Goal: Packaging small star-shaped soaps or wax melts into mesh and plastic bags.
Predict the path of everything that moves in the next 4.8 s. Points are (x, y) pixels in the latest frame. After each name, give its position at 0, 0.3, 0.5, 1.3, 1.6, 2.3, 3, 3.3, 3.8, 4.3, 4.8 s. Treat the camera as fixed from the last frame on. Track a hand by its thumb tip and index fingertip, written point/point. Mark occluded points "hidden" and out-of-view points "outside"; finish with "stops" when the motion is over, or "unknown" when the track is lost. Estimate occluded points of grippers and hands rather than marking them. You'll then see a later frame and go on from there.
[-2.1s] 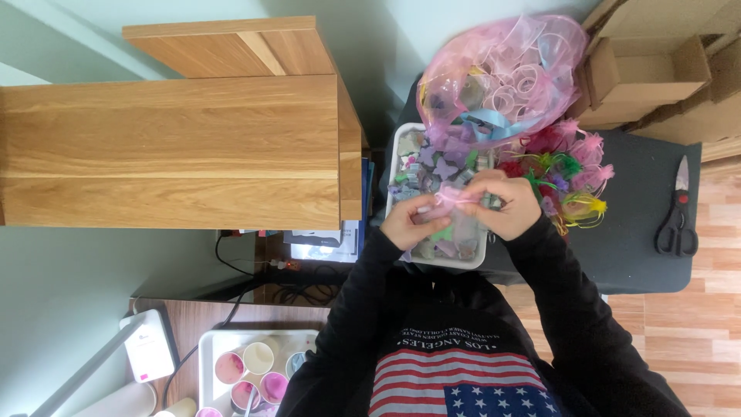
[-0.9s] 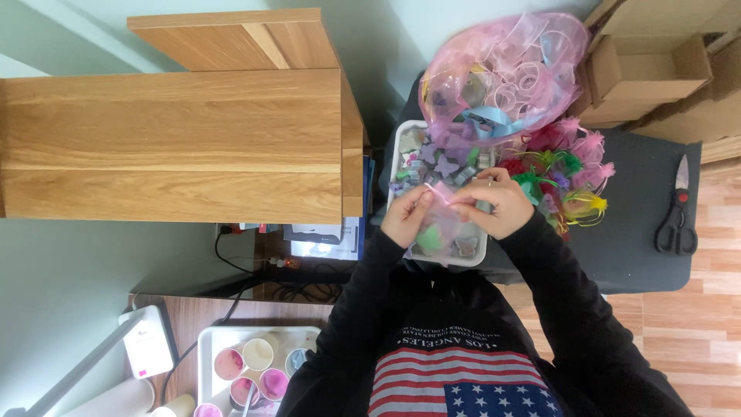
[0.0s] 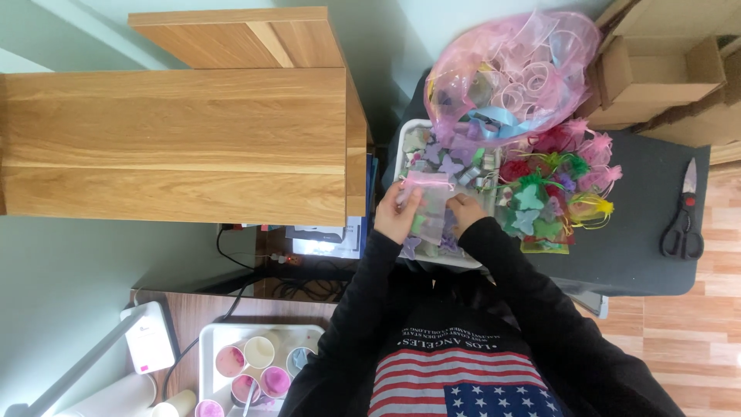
small pink mesh drawstring bag: (427, 205) (427, 204) (427, 202) (440, 207) (449, 204) (438, 205) (441, 206) (448, 212) (448, 217) (442, 210) (447, 209)
lavender butterfly-shaped soap: hidden hidden hidden (480, 170) hidden hidden (486, 172) (473, 175) (456, 198) stops
left hand: (419, 192)/(416, 187) (417, 191)/(414, 183) (415, 190)/(412, 182) (432, 203)/(428, 183) (446, 195)/(442, 178) (436, 198)/(424, 183) (435, 200)/(434, 184) (442, 205)/(442, 187) (444, 204)/(443, 193) (441, 196)/(439, 181) (434, 189)/(444, 178)
right hand: (456, 226)/(448, 207) (459, 222)/(453, 206) (462, 219)/(468, 201) (501, 171)/(487, 155) (487, 175)/(478, 169) (467, 213)/(467, 198) (490, 189)/(493, 159) (477, 193)/(483, 166) (467, 209)/(466, 184) (455, 217)/(459, 182) (465, 206)/(459, 185)

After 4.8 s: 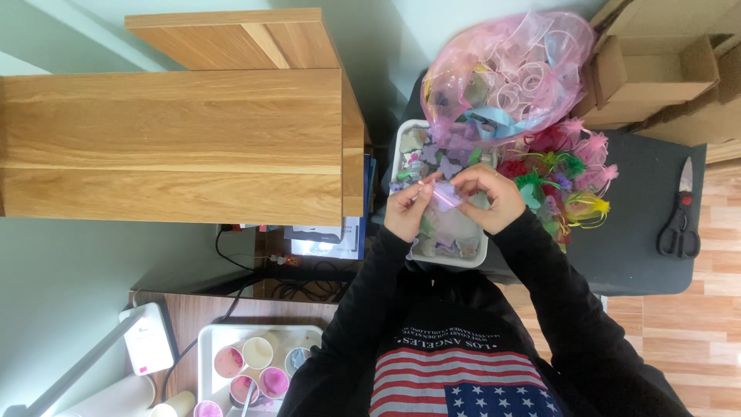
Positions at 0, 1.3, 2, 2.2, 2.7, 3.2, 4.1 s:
small pink mesh drawstring bag: (442, 208) (435, 209) (437, 200) (440, 202) (445, 199) (430, 187) (458, 197)
lavender butterfly-shaped soap: (446, 196) (433, 210) (437, 203) (438, 206) (439, 203) hidden hidden
left hand: (429, 188)/(439, 178) (426, 182)/(442, 179) (410, 177)/(427, 176) (412, 176)/(431, 174) (424, 183)/(436, 176) (393, 172)/(411, 166) (446, 169)/(453, 162)
right hand: (460, 205)/(454, 184) (443, 226)/(434, 201) (458, 201)/(461, 194) (464, 200)/(467, 193) (467, 193)/(468, 183) (490, 192)/(490, 178) (444, 213)/(455, 173)

